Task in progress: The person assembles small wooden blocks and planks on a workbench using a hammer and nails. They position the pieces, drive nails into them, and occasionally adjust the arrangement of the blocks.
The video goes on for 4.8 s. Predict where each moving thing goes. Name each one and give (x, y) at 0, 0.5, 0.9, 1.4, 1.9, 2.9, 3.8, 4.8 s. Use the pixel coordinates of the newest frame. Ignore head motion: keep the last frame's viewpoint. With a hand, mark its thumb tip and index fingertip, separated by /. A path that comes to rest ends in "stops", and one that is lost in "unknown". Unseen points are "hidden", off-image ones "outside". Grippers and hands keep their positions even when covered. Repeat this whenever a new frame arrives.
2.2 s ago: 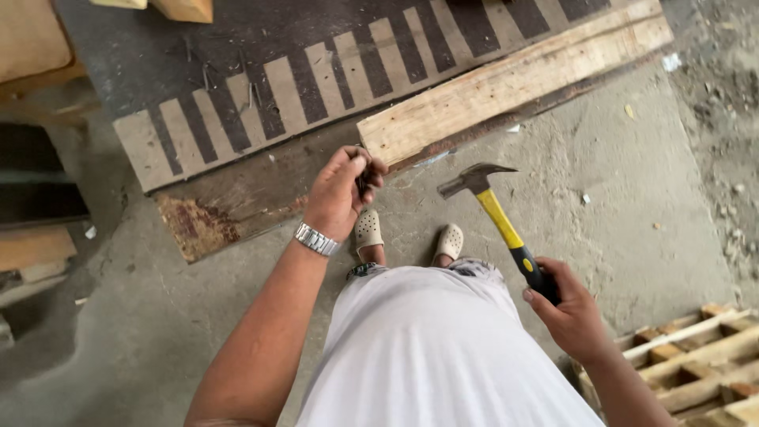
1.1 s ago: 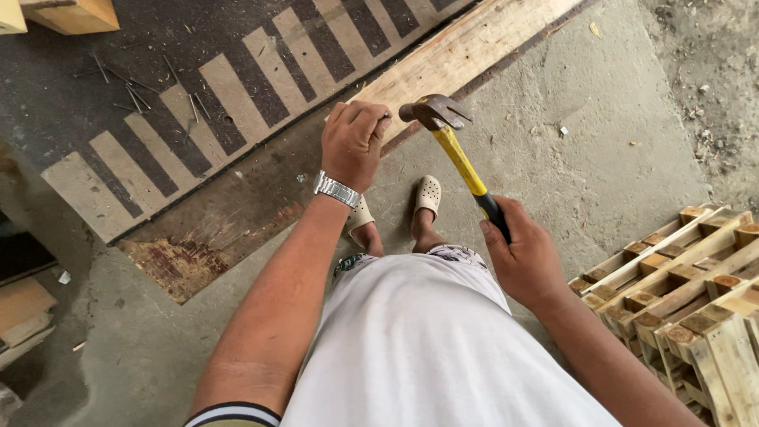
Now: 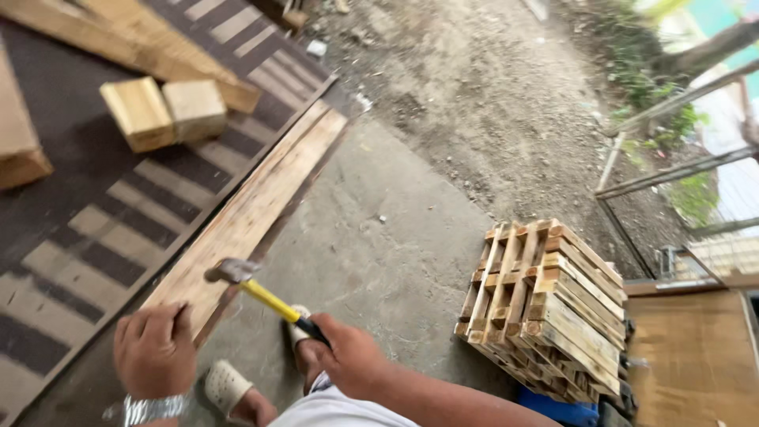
claw hammer with yellow and black handle: (273, 301) (256, 297) (260, 297) (268, 291) (272, 274) (387, 284) (257, 303) (325, 321)
steel nail: (185, 306) (174, 309) (165, 312) (153, 315) stops
left hand: (186, 309)/(180, 309) (189, 314)/(128, 277) (197, 318)/(124, 294) (190, 327)/(123, 290) (190, 331)/(123, 294) (177, 329)/(113, 291) (190, 325)/(126, 283) (187, 340)/(119, 312)
right hand: (314, 346)/(311, 324) (304, 334)/(304, 317) (311, 333)/(308, 314) (318, 329)/(321, 319) (320, 320)/(326, 317) (304, 328)/(309, 303) (297, 330)/(310, 319) (351, 361)/(359, 363)

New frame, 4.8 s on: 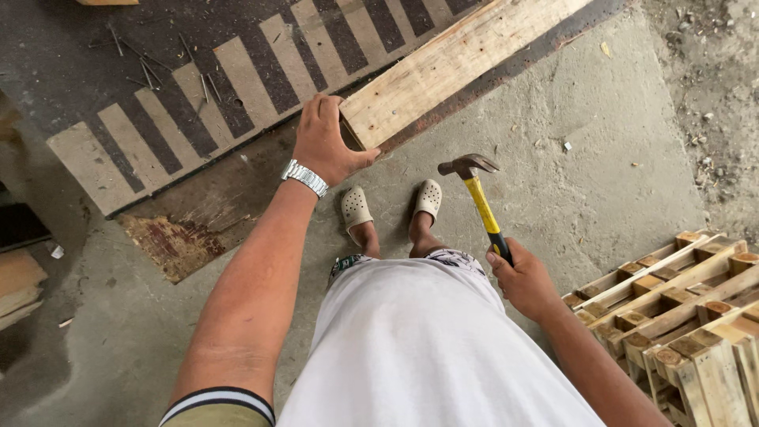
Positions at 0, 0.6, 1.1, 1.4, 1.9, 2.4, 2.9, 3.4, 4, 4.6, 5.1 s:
claw hammer with yellow and black handle: (484, 208) (467, 222) (469, 216) (455, 215) (451, 194) (437, 148) (427, 167) (402, 156) (416, 161) (409, 149) (444, 131)
steel nail: hidden hidden hidden hidden (351, 106) (357, 113) (350, 117) (344, 120) hidden hidden hidden
left hand: (373, 155)/(339, 103) (372, 123)/(332, 76) (350, 116)/(325, 94) (339, 97)/(327, 86) (354, 111)/(352, 103) (360, 117)/(357, 110) (354, 126)/(351, 114) (353, 121)/(356, 113) (372, 147)/(331, 91) (377, 152)/(338, 108) (384, 143)/(344, 89)
right hand: (488, 255)/(493, 262) (487, 268)/(489, 261) (487, 244)/(495, 270) (484, 264)/(481, 257) (469, 247)/(477, 235) (450, 201)/(458, 179) (454, 208)/(453, 196) (435, 210)/(442, 203) (443, 218)/(448, 207) (440, 204)/(445, 192) (459, 194)/(464, 185)

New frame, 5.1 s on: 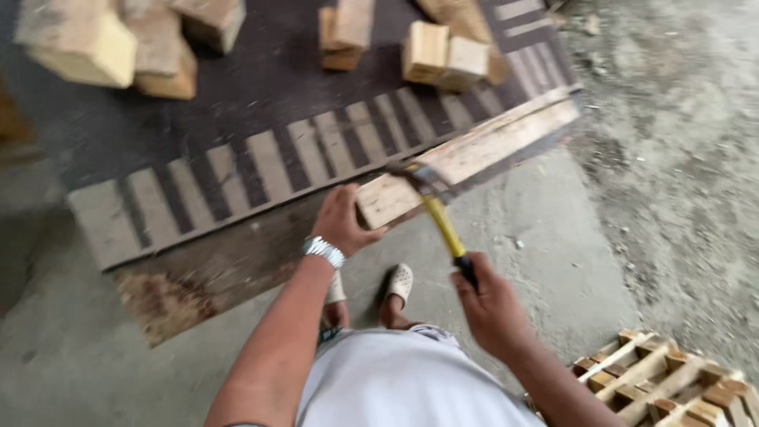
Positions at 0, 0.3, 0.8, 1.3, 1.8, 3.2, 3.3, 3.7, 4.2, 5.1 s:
claw hammer with yellow and black handle: (444, 225) (421, 229) (428, 230) (444, 215) (465, 211) (458, 278) (483, 294) (576, 355) (571, 289) (550, 312)
left hand: (386, 230)/(356, 185) (385, 230)/(356, 183) (383, 233)/(356, 187) (387, 231)/(358, 184) (382, 232)/(354, 185) (388, 232)/(352, 180) (380, 204)/(342, 158) (428, 140)/(402, 121) (486, 148)/(477, 128) (474, 178)/(469, 129)
right hand: (457, 278)/(460, 271) (444, 272)/(452, 268) (448, 275)/(456, 278) (456, 270)/(457, 273) (476, 275)/(476, 275) (476, 313)/(482, 313) (498, 329)/(504, 330) (571, 368)/(572, 372) (569, 309)/(570, 312) (552, 333)/(551, 340)

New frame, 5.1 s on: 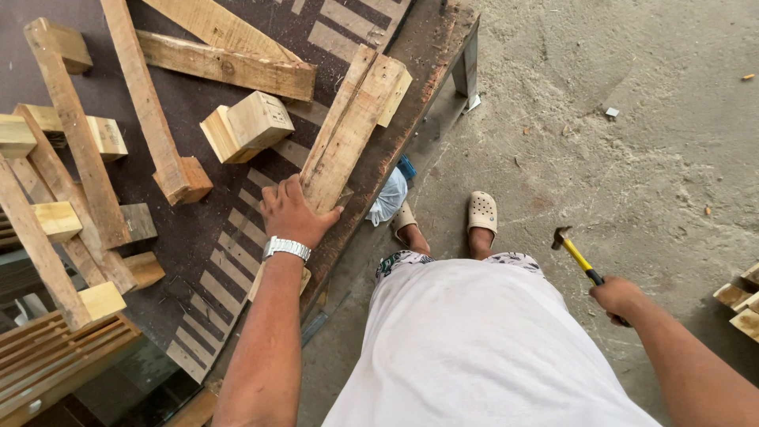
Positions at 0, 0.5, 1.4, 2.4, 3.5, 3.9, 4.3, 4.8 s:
claw hammer with yellow and black handle: (578, 256) (573, 248) (575, 249) (584, 253) (574, 254) (582, 308) (556, 330) (440, 374)
left hand: (338, 212)/(295, 177) (341, 214)/(300, 178) (348, 219)/(301, 176) (345, 223)/(302, 177) (382, 356)/(377, 350) outside outside (442, 354)/(448, 344)
right hand: (582, 288)/(590, 293) (576, 278)/(586, 284) (579, 279)/(591, 283) (588, 284)/(599, 290) (584, 281)/(604, 283) (605, 340)/(612, 324) (592, 358)/(586, 330) (475, 366)/(452, 341)

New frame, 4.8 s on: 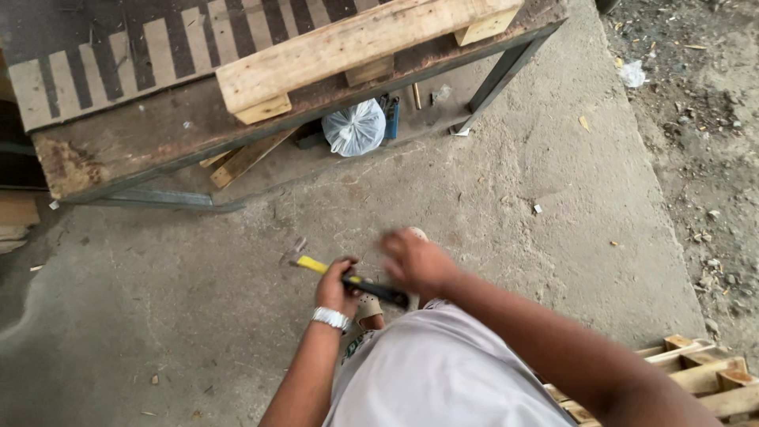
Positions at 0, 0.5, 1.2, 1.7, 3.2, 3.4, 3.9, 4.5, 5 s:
claw hammer with yellow and black handle: (332, 273) (315, 318) (294, 377) (234, 382) (392, 132) (467, 133) (464, 158) (462, 127) (440, 93)
long pale wooden plank: (368, 39) (381, 46) (384, 31) (379, 45) (371, 29) stops
steel nail: hidden hidden hidden hidden hidden (366, 138) (347, 57) (370, 17) (379, 26)
left hand: (346, 256)/(356, 254) (292, 383)/(304, 381) (317, 379)/(327, 368) (256, 389)/(271, 379) (379, 164)/(371, 143) (360, 149)/(375, 144) (339, 74)/(352, 55) (374, 36)/(377, 29) (382, 43)/(383, 43)
right hand: (384, 265)/(376, 238) (406, 53)/(413, 45) (369, 148)/(363, 120) (315, 99)/(324, 109) (375, 186)/(376, 172) (455, 192)/(463, 192) (455, 210)/(457, 206) (448, 181)/(449, 175) (445, 139)/(453, 130)

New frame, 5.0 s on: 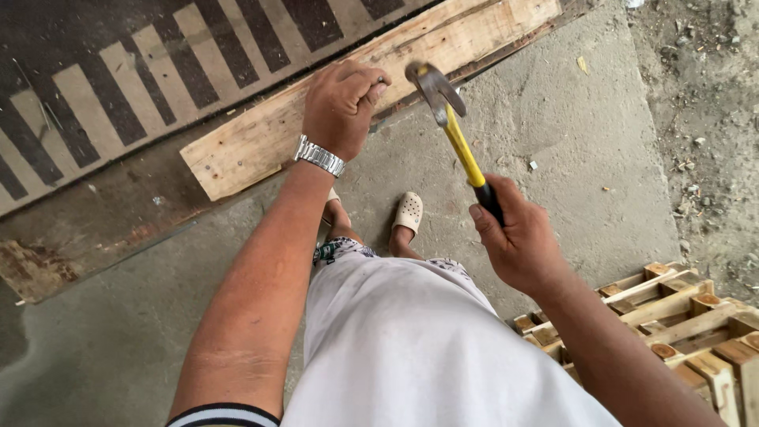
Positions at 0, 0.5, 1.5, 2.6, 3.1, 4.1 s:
claw hammer with yellow and black handle: (463, 148) (449, 130) (511, 206) (468, 157) (467, 121) (449, 114)
left hand: (382, 84)/(383, 84) (387, 85)/(386, 85) (356, 122)/(338, 37) (360, 122)/(335, 66) (375, 117)/(348, 31) (373, 112)/(354, 33)
right hand: (476, 210)/(481, 190) (464, 193)/(473, 183) (508, 252)/(505, 249) (477, 209)/(479, 200) (473, 180)/(480, 173) (476, 173)/(483, 172)

